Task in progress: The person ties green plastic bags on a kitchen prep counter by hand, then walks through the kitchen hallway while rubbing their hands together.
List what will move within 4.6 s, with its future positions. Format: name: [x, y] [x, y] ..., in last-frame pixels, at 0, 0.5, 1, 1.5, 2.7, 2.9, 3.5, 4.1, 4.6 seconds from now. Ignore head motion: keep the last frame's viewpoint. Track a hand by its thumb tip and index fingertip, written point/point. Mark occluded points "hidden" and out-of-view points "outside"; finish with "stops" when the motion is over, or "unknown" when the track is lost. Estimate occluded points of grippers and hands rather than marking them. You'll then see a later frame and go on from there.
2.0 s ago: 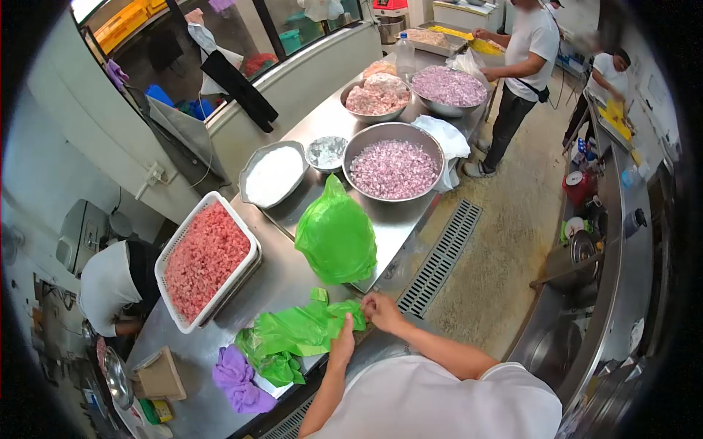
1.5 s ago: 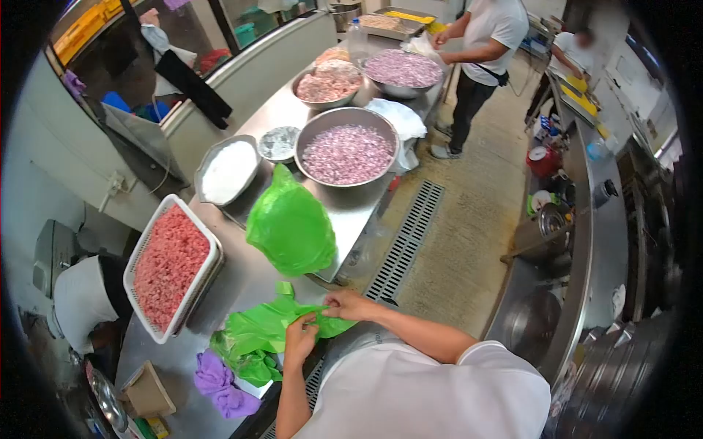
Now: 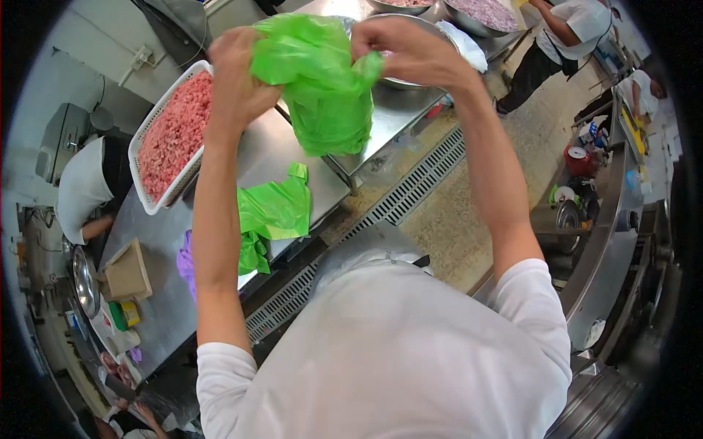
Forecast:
green plastic bag: [311, 55] [328, 94] [324, 99] [328, 98] [328, 98] [328, 98] hidden hidden hidden
green plastic bag: [275, 206] [275, 206] [275, 206] [262, 201] [273, 191] [293, 198] [305, 64] [330, 91] [329, 94]
left hand: [286, 64]/[278, 50] [302, 124]/[295, 116] [288, 156]/[285, 154] [287, 200]/[285, 206] [275, 195]/[273, 202] [283, 190]/[283, 196] [290, 69]/[281, 55] [308, 122]/[304, 106] [278, 192]/[275, 187]
right hand: [361, 75]/[370, 62] [372, 128]/[371, 116] [365, 137]/[377, 113] [309, 209]/[310, 199] [287, 202]/[294, 205] [299, 201]/[316, 200] [361, 96]/[364, 75] [367, 132]/[364, 120] [361, 174]/[358, 171]

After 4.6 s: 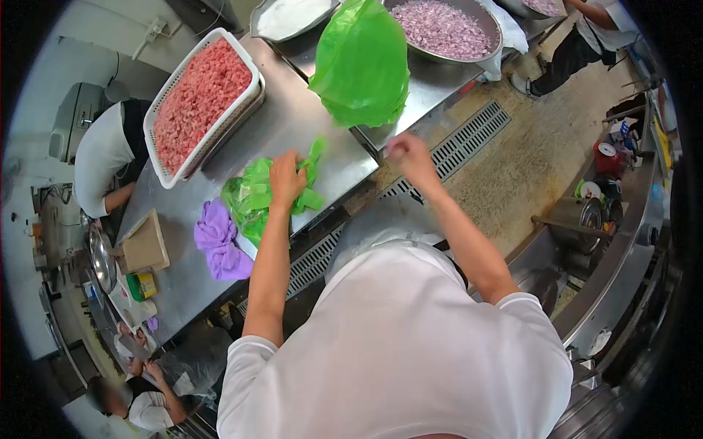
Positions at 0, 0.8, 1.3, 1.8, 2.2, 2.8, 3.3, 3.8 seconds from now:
green plastic bag: [291, 179] [316, 187] [318, 176] [331, 154] [335, 41] [355, 64] stops
left hand: [301, 165]/[298, 160] [297, 171]/[291, 170] [301, 171]/[296, 168] [283, 140]/[300, 138] [319, 42]/[311, 20] [334, 95]/[322, 78] [230, 199]/[229, 197] [259, 239]/[257, 239]
right hand: [391, 152]/[388, 148] [341, 177]/[348, 175] [341, 175]/[345, 175] [371, 149]/[385, 155] [418, 77]/[433, 58] [401, 103]/[398, 93] [404, 150]/[404, 145] [300, 233]/[299, 230]

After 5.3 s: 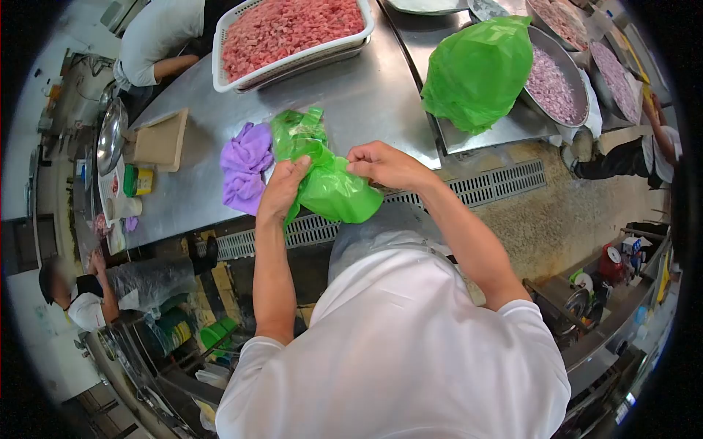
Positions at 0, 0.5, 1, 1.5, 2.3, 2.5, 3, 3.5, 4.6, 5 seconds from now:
green plastic bag: [334, 189] [343, 177] [378, 162] [518, 73] [487, 78] [486, 81] [481, 78] [481, 78] [481, 78] hidden
green plastic bag: hidden hidden hidden hidden [434, 63] [432, 82] [398, 162] [403, 177] [530, 160] [485, 79]
left hand: [307, 157]/[322, 165] [300, 136]/[304, 141] [363, 152]/[373, 145] [460, 45]/[463, 15] [448, 83]/[440, 63] [453, 103]/[443, 92] [424, 174]/[419, 166] [400, 173]/[395, 169] [473, 166]/[464, 163] [455, 80]/[448, 71]
right hand: [347, 173]/[350, 173] [364, 166]/[372, 170] [382, 173]/[400, 175] [598, 151]/[599, 150] [512, 122]/[512, 115] [527, 105]/[527, 94] [423, 177]/[425, 173] [418, 178]/[422, 182] [600, 156]/[590, 155] [517, 99]/[510, 76]

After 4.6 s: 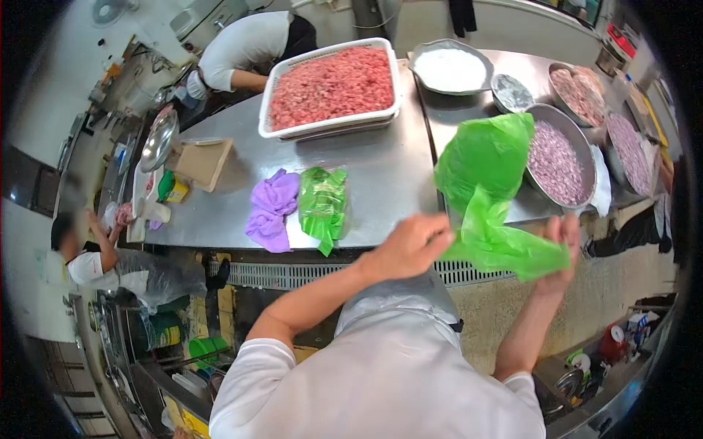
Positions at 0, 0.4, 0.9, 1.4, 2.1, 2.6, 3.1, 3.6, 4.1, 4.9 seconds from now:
stack of opened green plastic bags: hidden hidden hidden hidden hidden hidden hidden hidden [485, 187] [464, 165]
green plastic bag: [500, 241] [484, 164] [486, 168] [485, 160] [485, 161] [486, 161] [486, 161] [486, 162] [481, 158] [454, 138]
left hand: [449, 243]/[444, 239] [454, 165]/[449, 156] [451, 168]/[450, 152] [468, 170]/[454, 154] [470, 169]/[456, 155] [474, 172]/[456, 156] [474, 172]/[455, 155] [473, 172]/[456, 155] [463, 170]/[454, 149] [422, 135]/[437, 131]
right hand: [568, 238]/[562, 238] [515, 182]/[510, 160] [504, 207]/[504, 191] [505, 205]/[503, 195] [503, 207]/[502, 196] [503, 207]/[501, 196] [503, 207]/[500, 196] [502, 207]/[499, 197] [505, 214]/[502, 200] [474, 201]/[483, 180]

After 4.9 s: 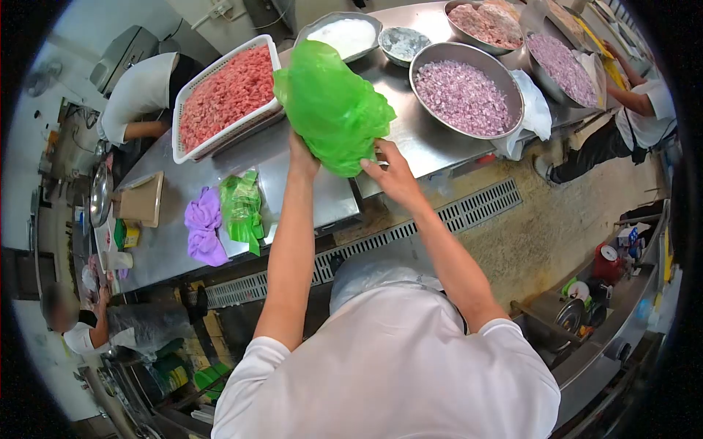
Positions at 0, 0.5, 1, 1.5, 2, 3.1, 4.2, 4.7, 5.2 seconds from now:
stack of opened green plastic bags: [349, 130] [351, 126] [365, 146] stops
green plastic bag: [330, 106] [333, 104] [350, 119] [354, 123] [359, 126] stops
left hand: [297, 115]/[316, 105] [298, 112]/[320, 104] [310, 134]/[324, 122] [320, 149]/[327, 129] [328, 154]/[329, 139] [341, 233]/[344, 227] [301, 323]/[305, 316] [295, 321]/[297, 315] [260, 247]/[223, 225]
right hand: [364, 162]/[372, 138] [361, 170]/[368, 141] [393, 168]/[394, 145] [418, 153]/[421, 138] [393, 126]/[394, 105] [354, 236]/[350, 233] [312, 328]/[312, 320] [316, 331]/[315, 322] [331, 316]/[331, 307]

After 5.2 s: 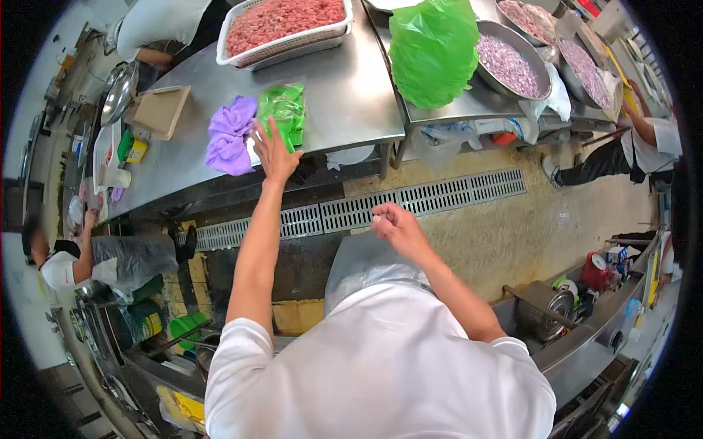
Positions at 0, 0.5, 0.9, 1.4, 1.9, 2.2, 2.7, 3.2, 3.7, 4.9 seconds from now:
clear packet of green bags: [282, 113] [289, 115] [269, 129] [355, 212] [357, 240] [382, 245] [377, 253] [323, 233] [419, 202] [507, 176]
left hand: [297, 153]/[267, 118] [293, 150]/[285, 139] [253, 132]/[248, 126] [336, 209]/[331, 202] [350, 253]/[335, 247] [389, 268]/[374, 258] [373, 269]/[362, 256] [307, 243]/[311, 228] [404, 204]/[409, 200] [488, 271]/[490, 265]
right hand: [377, 220]/[375, 214] [374, 222]/[372, 218] [370, 239]/[369, 234] [356, 235]/[358, 223] [372, 242]/[372, 239] [389, 256]/[388, 259] [381, 258]/[380, 260] [350, 255]/[348, 255] [431, 260]/[433, 258] [503, 288]/[515, 282]

